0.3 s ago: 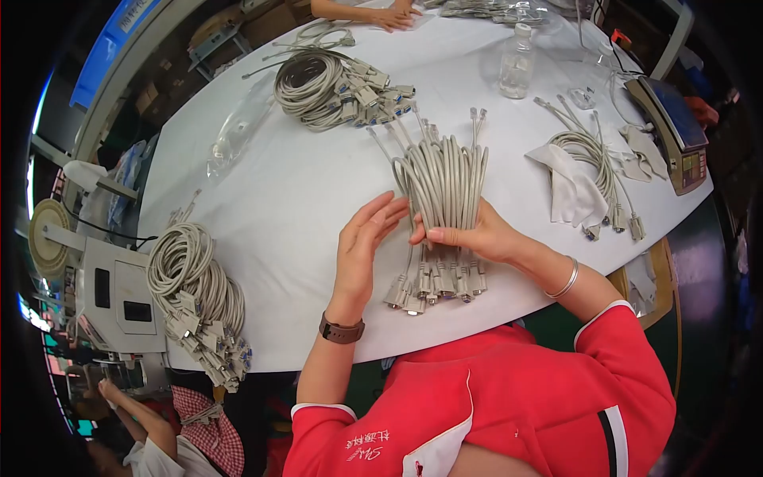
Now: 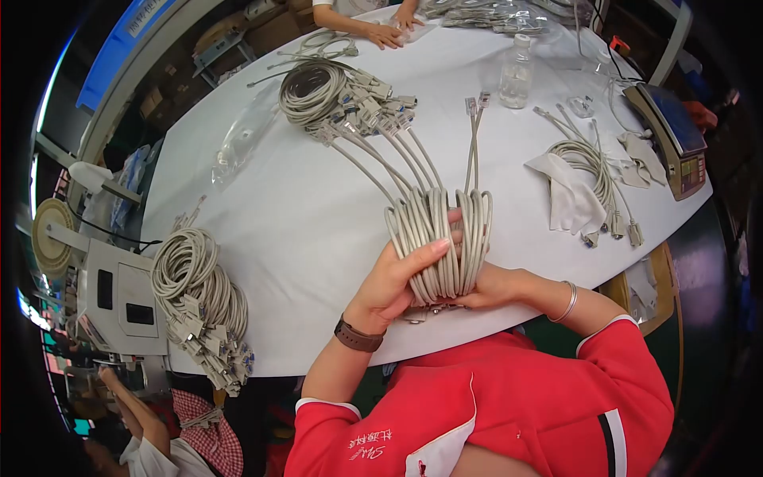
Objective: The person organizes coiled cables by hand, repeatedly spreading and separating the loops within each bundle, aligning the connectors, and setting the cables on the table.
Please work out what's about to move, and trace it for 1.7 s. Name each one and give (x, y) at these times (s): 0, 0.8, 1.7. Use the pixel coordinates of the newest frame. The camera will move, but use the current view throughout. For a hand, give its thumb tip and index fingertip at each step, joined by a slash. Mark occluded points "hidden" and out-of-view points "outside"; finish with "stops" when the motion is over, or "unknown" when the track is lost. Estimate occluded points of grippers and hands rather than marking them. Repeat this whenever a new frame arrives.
left hand: (441, 237)/(457, 213) (442, 242)/(448, 221) (451, 256)/(459, 230)
right hand: (442, 304)/(424, 287) (447, 307)/(432, 291) (463, 303)/(439, 277)

